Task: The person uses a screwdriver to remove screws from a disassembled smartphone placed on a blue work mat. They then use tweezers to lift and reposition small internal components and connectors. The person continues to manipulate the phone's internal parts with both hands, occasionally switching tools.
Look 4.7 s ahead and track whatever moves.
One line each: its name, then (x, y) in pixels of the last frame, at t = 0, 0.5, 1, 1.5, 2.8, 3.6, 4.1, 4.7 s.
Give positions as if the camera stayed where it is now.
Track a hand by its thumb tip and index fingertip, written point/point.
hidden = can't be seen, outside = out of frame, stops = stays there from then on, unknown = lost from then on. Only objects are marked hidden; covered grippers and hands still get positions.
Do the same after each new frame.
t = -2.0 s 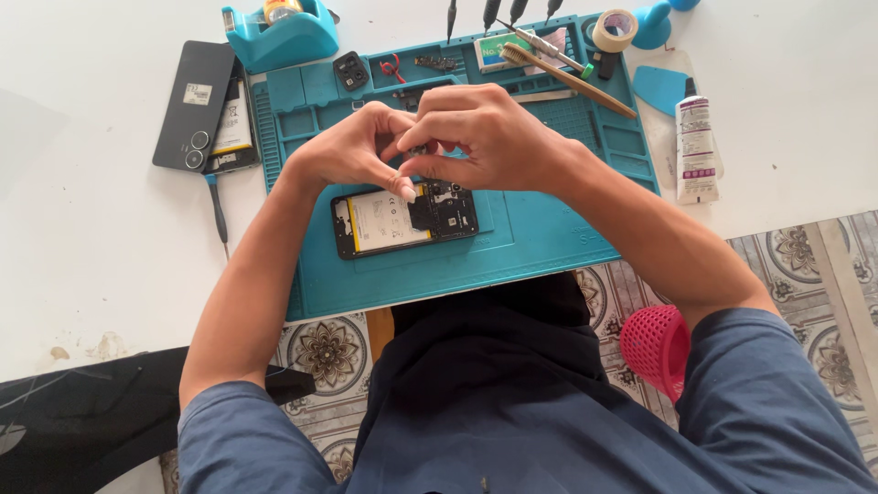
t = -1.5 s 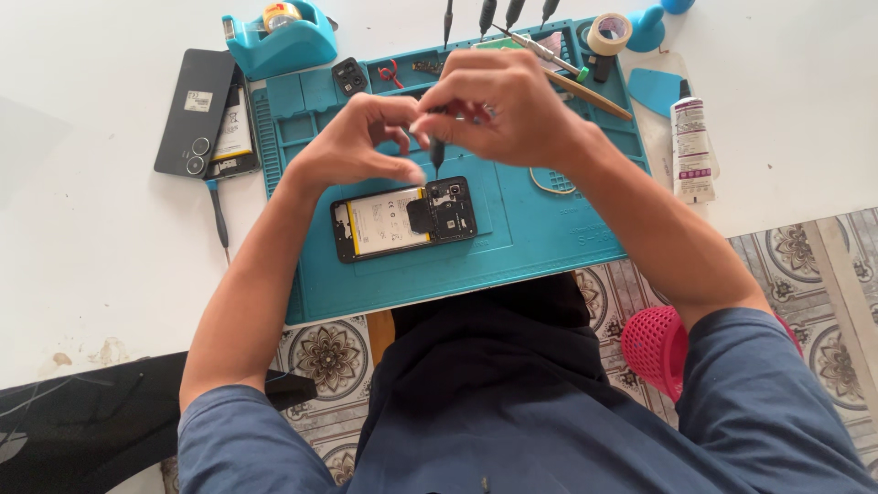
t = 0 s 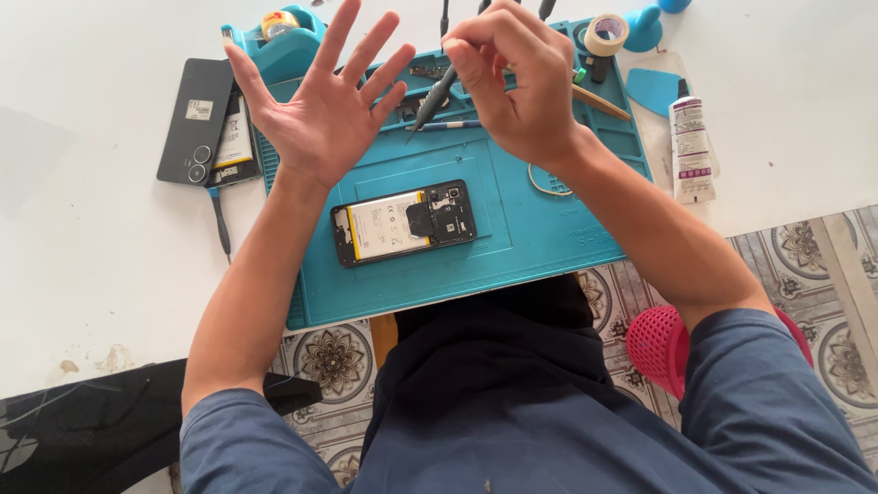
black precision screwdriver: (439, 91) (436, 149) (428, 161) (427, 155) (431, 170) (428, 180) (434, 185) (430, 188)
left hand: (215, 49)/outside (399, 110)/(421, 88) (437, 176)/(401, 146) (431, 172)/(407, 150) (431, 166)/(398, 150) (416, 190)/(402, 162) (439, 226)/(447, 190) (418, 224)/(410, 197)
right hand: (450, 49)/(457, 46) (421, 116)/(427, 110) (409, 156)/(416, 148) (403, 163)/(413, 150) (406, 160)/(418, 145) (410, 197)/(418, 177) stops

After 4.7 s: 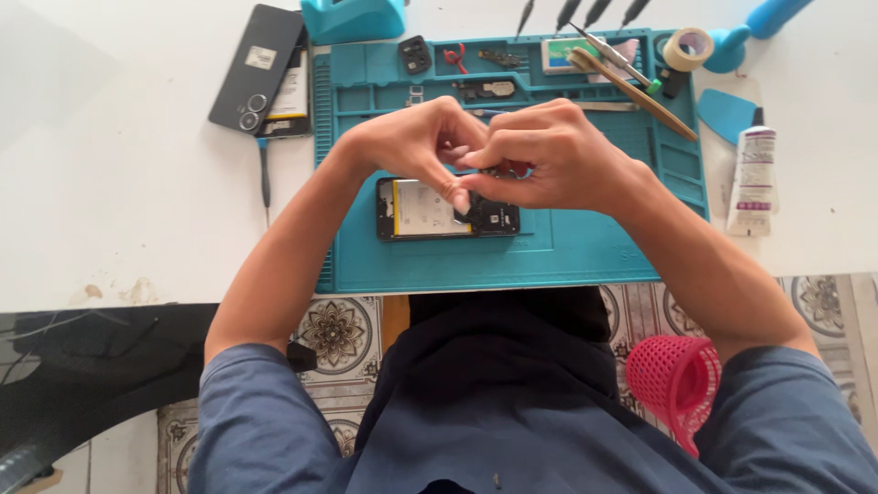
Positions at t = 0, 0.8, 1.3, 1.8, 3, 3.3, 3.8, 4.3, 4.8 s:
black precision screwdriver: (487, 176) (481, 180) (481, 174) (483, 176) (514, 109) (519, 101) (539, 75) stops
opened smartphone with exposed battery and no back cover: (449, 207) (449, 207) (449, 207) (434, 217) (422, 222) (422, 222) (422, 222) (422, 222) (431, 213)
left hand: (465, 209)/(459, 182) (476, 222)/(487, 182) (477, 218)/(480, 184) (449, 205)/(464, 186) (499, 162)/(490, 141) (503, 138)/(493, 130) (514, 140)/(511, 133) (446, 239)/(469, 173) (457, 247)/(497, 187)
right hand: (470, 185)/(477, 165) (457, 199)/(472, 179) (458, 192)/(470, 170) (458, 190)/(469, 174) (502, 78)/(523, 76) (509, 70)/(529, 71) (538, 31)/(561, 36) stops

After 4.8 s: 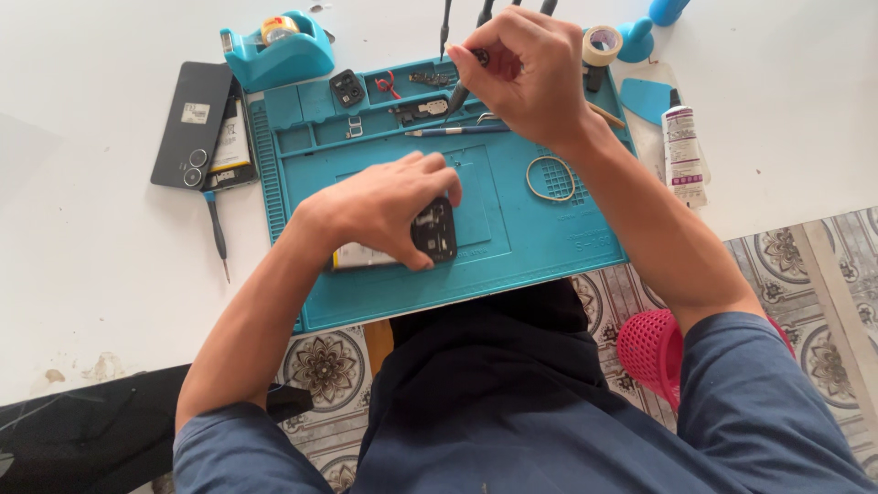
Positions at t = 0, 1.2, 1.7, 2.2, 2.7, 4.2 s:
black precision screwdriver: (462, 91) (441, 153) (439, 156) (439, 163) (456, 142) (427, 150)
opened smartphone with exposed battery and no back cover: (387, 236) (377, 208) stops
left hand: (418, 266)/(447, 201) (440, 203)/(430, 171) (439, 200)/(436, 167) (429, 214)/(411, 183) (430, 163)/(427, 145) (411, 117)/(400, 118)
right hand: (453, 52)/(472, 53) (425, 155)/(439, 151) (424, 159)/(439, 152) (422, 169)/(445, 161) (437, 114)/(460, 113) (410, 129)/(426, 118)

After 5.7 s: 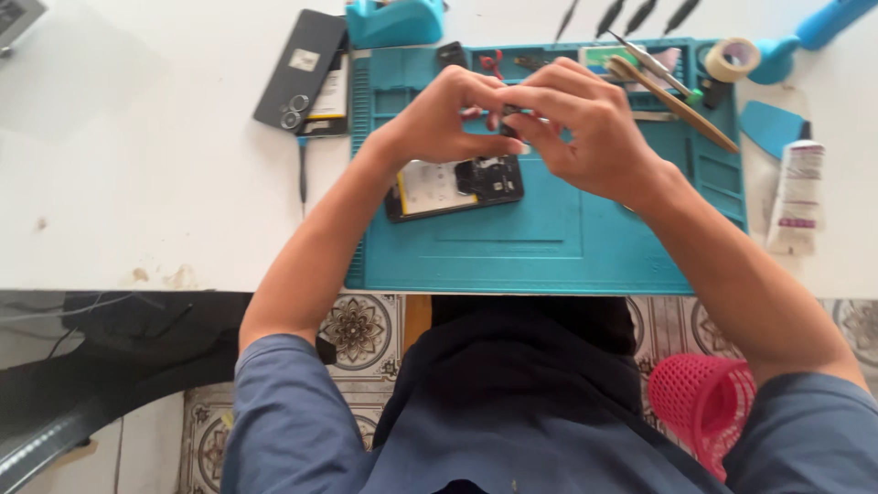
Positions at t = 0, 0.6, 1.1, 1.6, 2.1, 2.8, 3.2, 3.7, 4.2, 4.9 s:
black precision screwdriver: (509, 128) (512, 130) (510, 136) (516, 129) (543, 94) (560, 78) (566, 73) (560, 77) (553, 86) (526, 146)
opened smartphone with exposed battery and no back cover: (454, 185) (454, 185) (454, 185) (454, 185) (454, 185) (454, 185) (454, 185) (452, 185) (488, 207) (493, 190)
left hand: (518, 151)/(504, 131) (516, 155)/(464, 127) (507, 161)/(479, 139) (500, 140)/(472, 130) (524, 147)/(519, 131) (548, 148)/(548, 124) (482, 150)/(480, 99) (450, 226)/(419, 133) (520, 303)/(460, 190) (487, 230)/(456, 159)
right hand: (509, 122)/(497, 97) (501, 128)/(509, 108) (500, 133)/(509, 114) (514, 117)/(528, 100) (542, 77)/(559, 62) (568, 53)/(585, 47) (565, 50)/(586, 39) (550, 59)/(571, 50) (545, 64)/(569, 54) (511, 124)/(537, 111)

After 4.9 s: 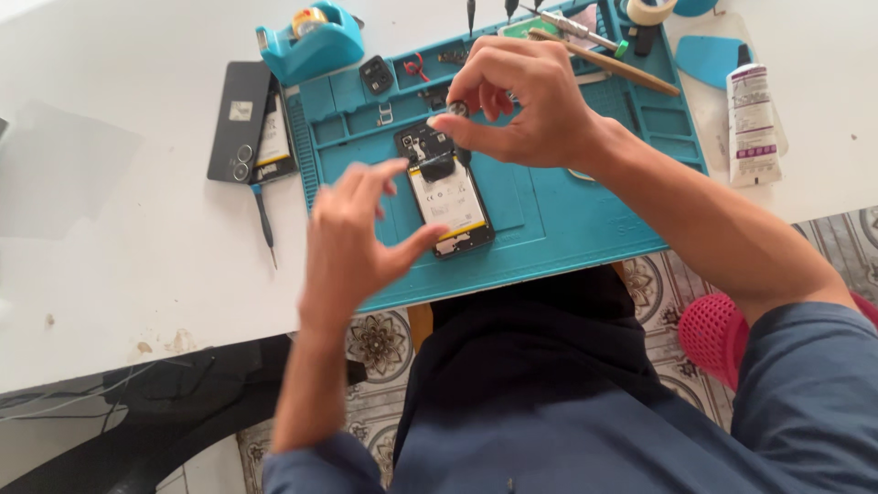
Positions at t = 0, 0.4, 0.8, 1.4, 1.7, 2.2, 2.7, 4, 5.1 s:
black precision screwdriver: (462, 140) (494, 83) (467, 174) (431, 220) (413, 230) (424, 226) (443, 211) (449, 212) (449, 236)
opened smartphone with exposed battery and no back cover: (444, 189) (443, 184) (423, 194) stops
left hand: (448, 231)/(401, 168) (472, 249)/(481, 195) (417, 180)/(417, 170) (408, 140)/(385, 157) (411, 143)/(394, 155) (410, 144)/(395, 156) (413, 149)/(397, 157) (410, 144)/(395, 155) (450, 254)/(410, 219)
right hand: (442, 123)/(464, 103) (472, 54)/(497, 44) (446, 161)/(460, 143) (426, 222)/(425, 195) (424, 236)/(418, 207) (426, 228)/(422, 199) (442, 207)/(439, 186) (442, 215)/(449, 191) (439, 248)/(477, 229)

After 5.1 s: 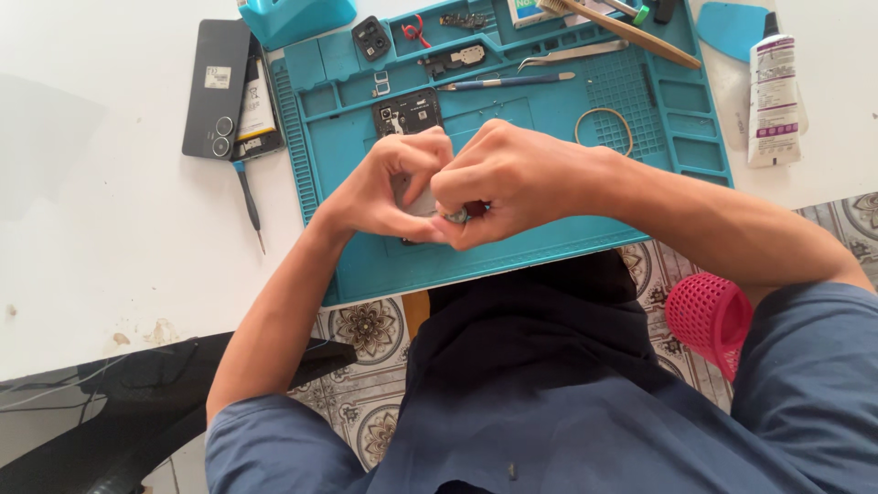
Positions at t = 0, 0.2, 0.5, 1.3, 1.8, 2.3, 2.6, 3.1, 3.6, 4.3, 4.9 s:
black precision screwdriver: (454, 217) (458, 205) (463, 205) (461, 205) (507, 86) (505, 69) (512, 56) (484, 174) (467, 187) (456, 220) (450, 212)
left hand: (451, 235)/(407, 197) (444, 254)/(459, 201) (445, 262)/(459, 208) (439, 229)/(401, 193) (459, 149)/(448, 125) (494, 119)/(486, 108) (485, 105)/(475, 96) (478, 101)/(476, 94) (477, 101)/(467, 95) (420, 153)/(422, 143) (439, 221)/(431, 223)
right hand: (442, 230)/(484, 209) (439, 214)/(487, 201) (433, 214)/(489, 202) (435, 204)/(470, 199) (495, 35)/(538, 47) (496, 16)/(534, 31) outside/(540, 24) (467, 164)/(501, 161) (447, 186)/(481, 179) (432, 227)/(485, 210) (418, 229)/(460, 208)

